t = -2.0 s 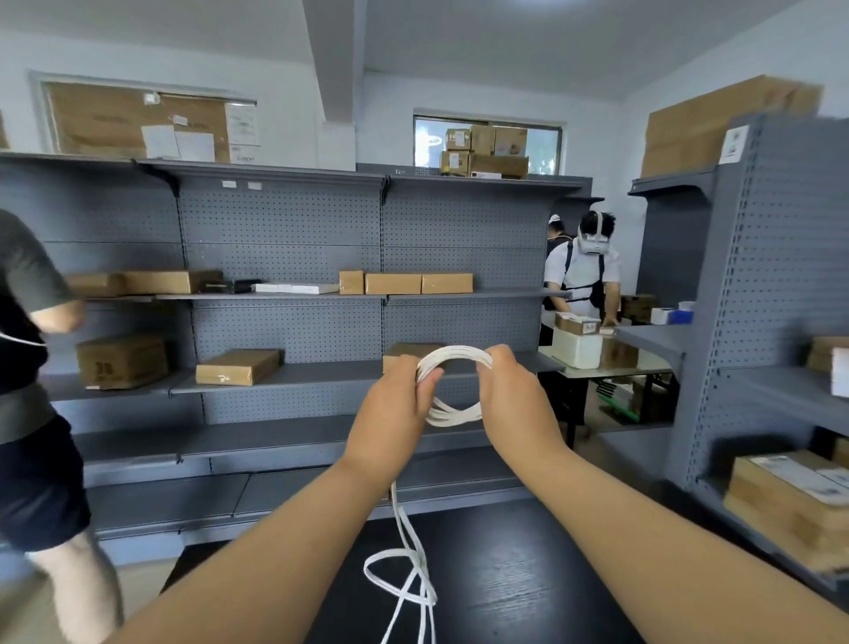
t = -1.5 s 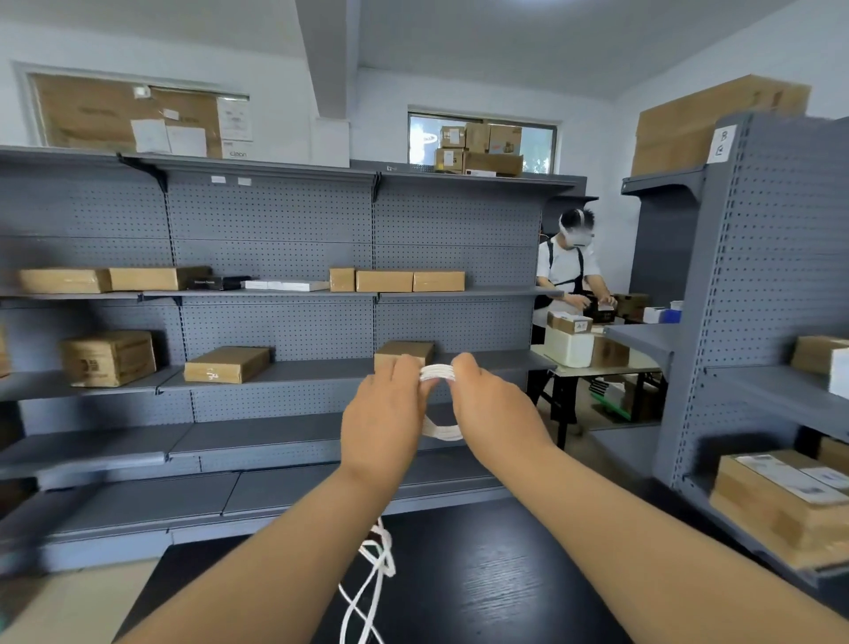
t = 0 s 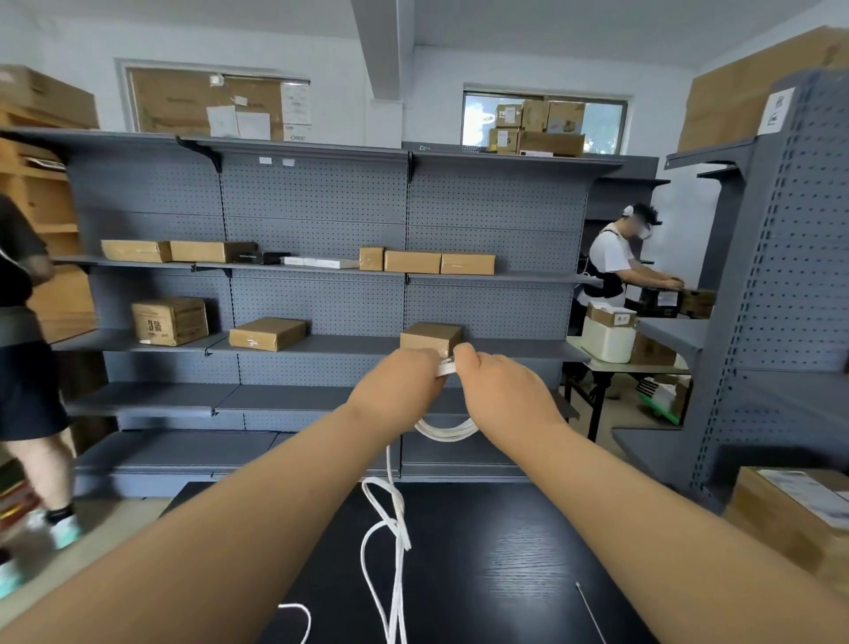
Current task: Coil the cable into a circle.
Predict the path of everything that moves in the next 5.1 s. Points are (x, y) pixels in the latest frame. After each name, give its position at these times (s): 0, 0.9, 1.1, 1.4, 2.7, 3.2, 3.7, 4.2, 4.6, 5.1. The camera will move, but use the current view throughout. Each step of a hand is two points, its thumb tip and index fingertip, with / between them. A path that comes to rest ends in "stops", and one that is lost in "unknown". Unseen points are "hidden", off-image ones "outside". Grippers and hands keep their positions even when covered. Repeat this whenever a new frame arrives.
white cable: (444, 409) (357, 384) (333, 384) (296, 413) (335, 391) (373, 388) (384, 382) (391, 374) (358, 389) (358, 422)
left hand: (431, 365)/(425, 380) (341, 356)/(325, 369) (320, 355)/(308, 373) (289, 382)/(282, 389) (315, 366)/(309, 393) (362, 352)/(344, 364) (371, 358)/(353, 360) (311, 367)/(291, 380) (245, 342)/(238, 368) (196, 361)/(185, 397)
right hand: (477, 366)/(460, 354) (393, 356)/(388, 347) (367, 356)/(367, 355) (330, 386)/(327, 387) (365, 358)/(377, 366) (401, 362)/(409, 354) (422, 352)/(419, 356) (442, 350)/(432, 348) (421, 373)/(410, 370) (431, 413)/(428, 392)

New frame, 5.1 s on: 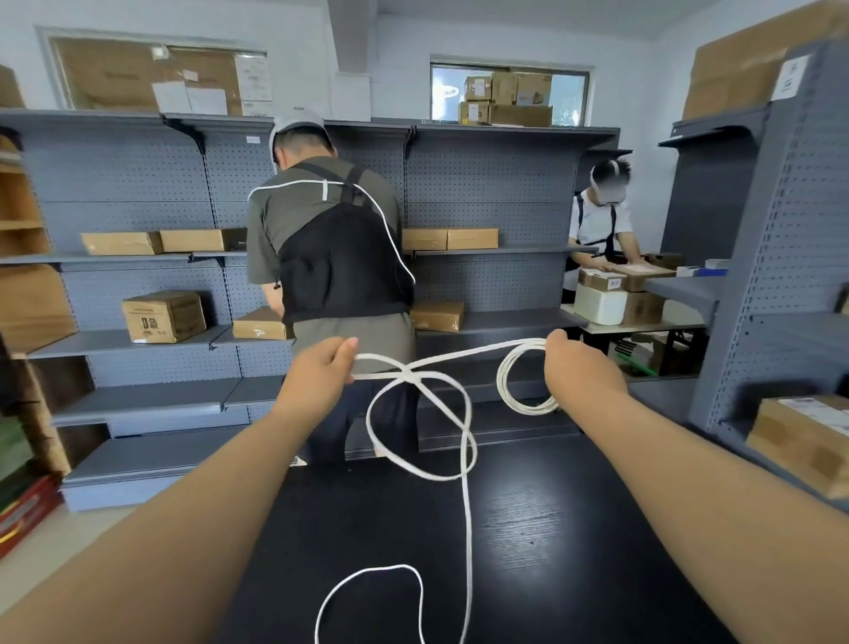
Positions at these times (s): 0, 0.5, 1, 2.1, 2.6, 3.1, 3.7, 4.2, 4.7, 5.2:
white cable: (517, 377) (524, 349) (541, 332) (484, 319) (464, 313) (504, 326) (502, 307) (518, 299) (550, 274) (558, 309)
left hand: (350, 334)/(347, 369) (446, 389)/(440, 382) (466, 441)/(499, 403) (431, 348)/(434, 380) (411, 332)/(414, 353) (326, 334)/(341, 338) (323, 330)/(341, 340) (397, 411)/(404, 402) (488, 402)/(520, 394) (588, 508)/(623, 456)
right hand: (576, 364)/(560, 347) (587, 309)/(567, 303) (606, 289)/(594, 284) (539, 285)/(524, 281) (513, 287)/(502, 281) (560, 311)/(550, 301) (557, 285)/(548, 273) (558, 258)/(555, 259) (596, 218)/(597, 230) (594, 249)/(593, 255)

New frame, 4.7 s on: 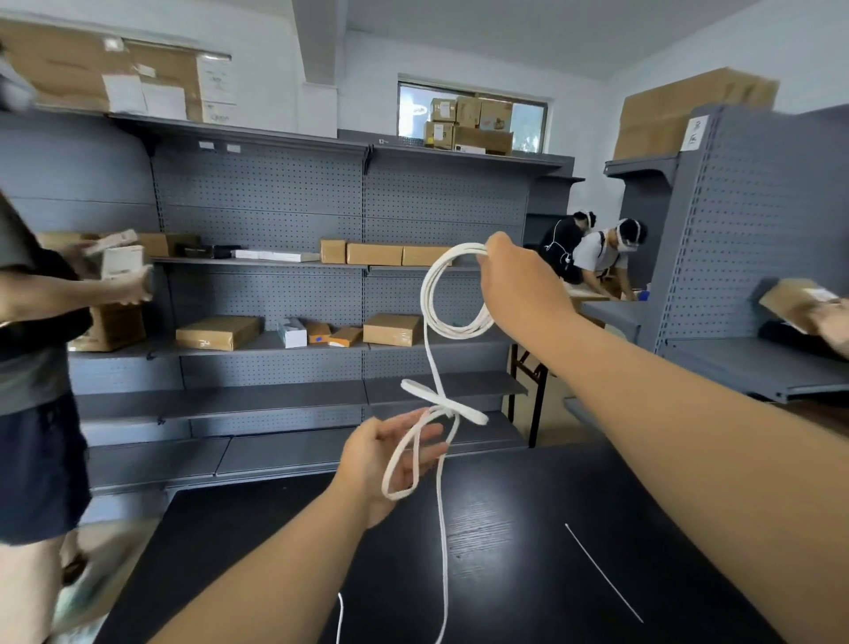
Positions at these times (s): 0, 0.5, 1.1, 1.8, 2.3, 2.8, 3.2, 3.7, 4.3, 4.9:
white cable: (456, 305) (456, 340) (378, 353) (380, 291) (346, 295) (368, 288) (392, 273) (379, 266) (338, 335) (334, 362)
left hand: (400, 424)/(432, 416) (472, 525)/(509, 476) (415, 469)/(426, 464) (201, 443)/(198, 459) (258, 428)/(300, 404) (300, 394)/(300, 407) (242, 454)/(252, 450) (256, 450)/(257, 451) (313, 315)/(338, 340) (305, 338)/(320, 351)
right hand: (494, 258)/(493, 268) (489, 286)/(488, 291) (418, 304)/(419, 312) (405, 252)/(410, 264) (370, 253)/(375, 257) (393, 251)/(397, 258) (407, 237)/(413, 243) (388, 225)/(393, 235) (362, 304)/(358, 301) (362, 341)/(362, 356)

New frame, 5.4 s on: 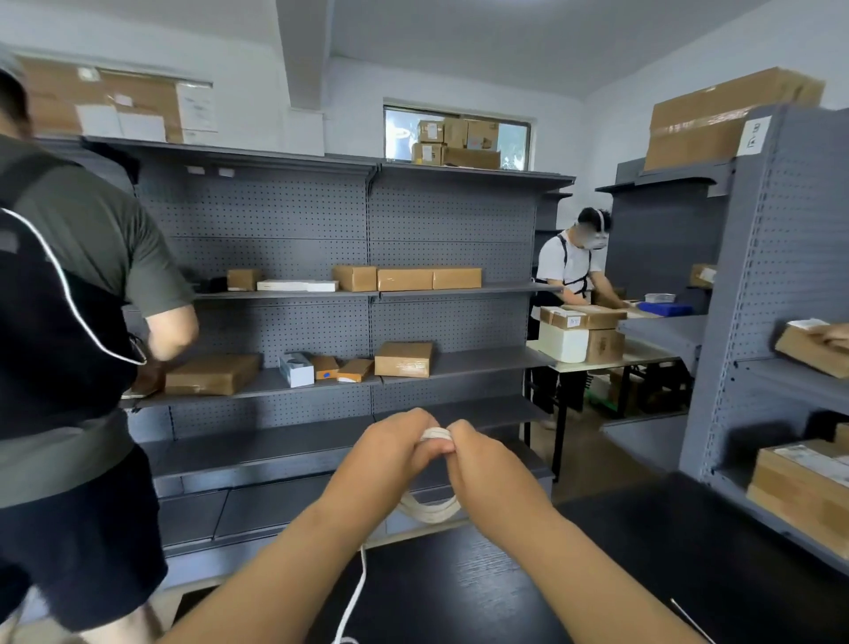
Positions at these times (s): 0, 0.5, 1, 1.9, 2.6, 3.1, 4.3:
white cable: (432, 478) (443, 465) (421, 502) (406, 547) (437, 594) (427, 585) (446, 531)
left hand: (451, 429)/(437, 422) (449, 423)/(415, 415) (421, 412)/(423, 450) (393, 466)/(384, 515) (407, 552)/(410, 591) (398, 512)/(404, 549) (409, 489)/(420, 516)
right hand: (449, 440)/(453, 455) (470, 438)/(463, 439) (427, 448)/(424, 428) (431, 503)/(442, 500) (467, 549)/(474, 582) (441, 562)/(447, 603) (481, 523)/(467, 544)

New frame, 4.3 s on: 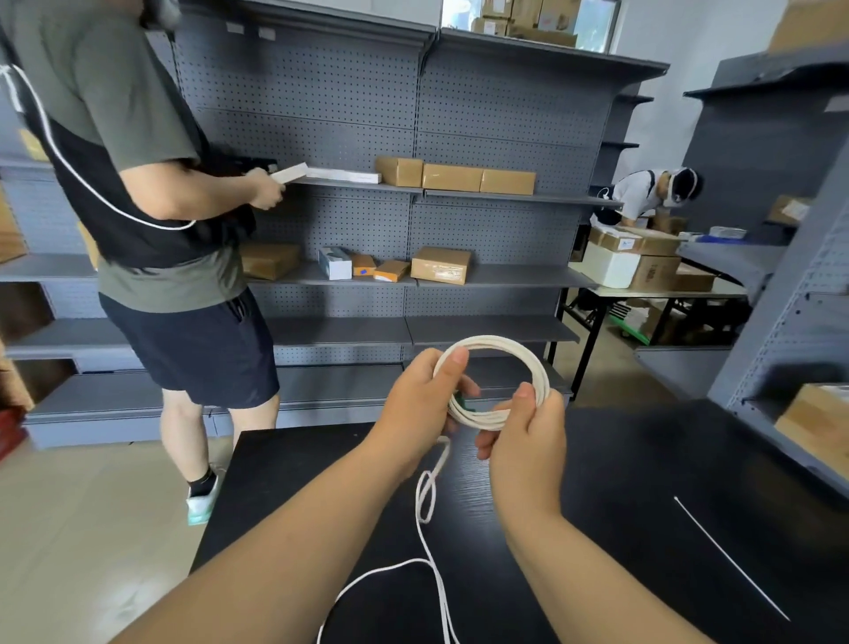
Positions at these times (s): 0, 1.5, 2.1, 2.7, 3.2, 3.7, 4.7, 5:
white cable: (491, 385) (467, 395) (493, 368) (505, 357) (482, 381) (471, 403) (527, 330) (534, 323)
left hand: (460, 342)/(467, 370) (458, 363)/(444, 405) (430, 401)/(436, 366) (409, 475)/(428, 466) (455, 342)/(478, 366) (475, 294)/(470, 326) (461, 319)/(458, 302) (461, 306)/(499, 320)
right hand: (526, 382)/(509, 400) (493, 358)/(491, 374) (523, 331)/(514, 353) (535, 322)/(530, 339) (501, 339)/(502, 354) (482, 368)/(481, 368) (573, 311)/(560, 312) (581, 314)/(565, 313)

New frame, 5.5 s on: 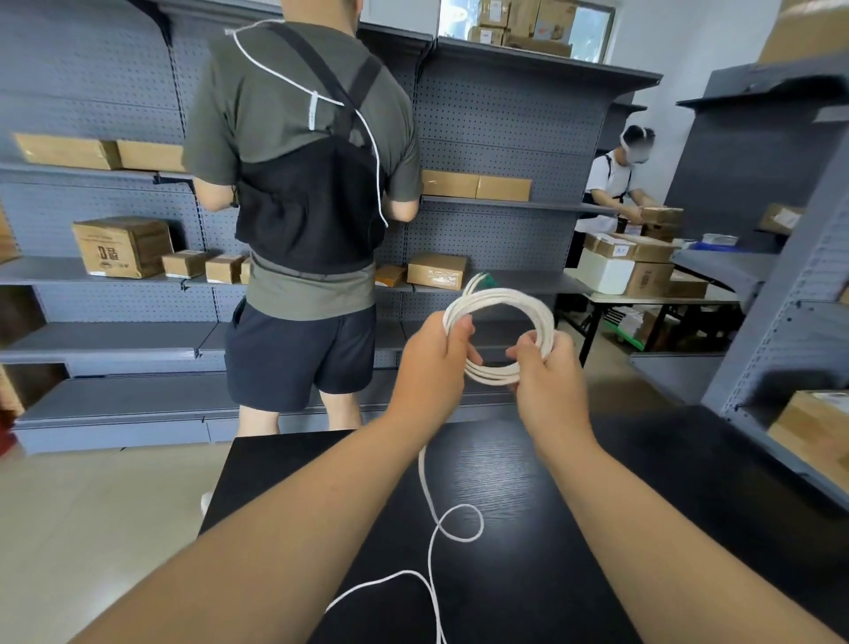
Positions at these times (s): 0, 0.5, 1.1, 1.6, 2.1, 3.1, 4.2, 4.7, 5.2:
white cable: (497, 339) (470, 369) (483, 384) (496, 374) (488, 384) (491, 350) (492, 346) (483, 347) (475, 357)
left hand: (464, 313)/(473, 332) (474, 326)/(453, 331) (480, 342)/(452, 358) (472, 338)/(479, 376) (459, 315)/(480, 365) (476, 298)/(455, 321) (466, 295)/(453, 338) (471, 295)/(449, 324) (498, 308)/(470, 323)
right hand: (521, 334)/(518, 336) (491, 343)/(478, 331) (506, 350)/(510, 354) (529, 342)/(523, 353) (515, 353)/(515, 367) (487, 356)/(496, 378) (521, 333)/(506, 360) (479, 353)/(474, 374) (496, 311)/(509, 332)

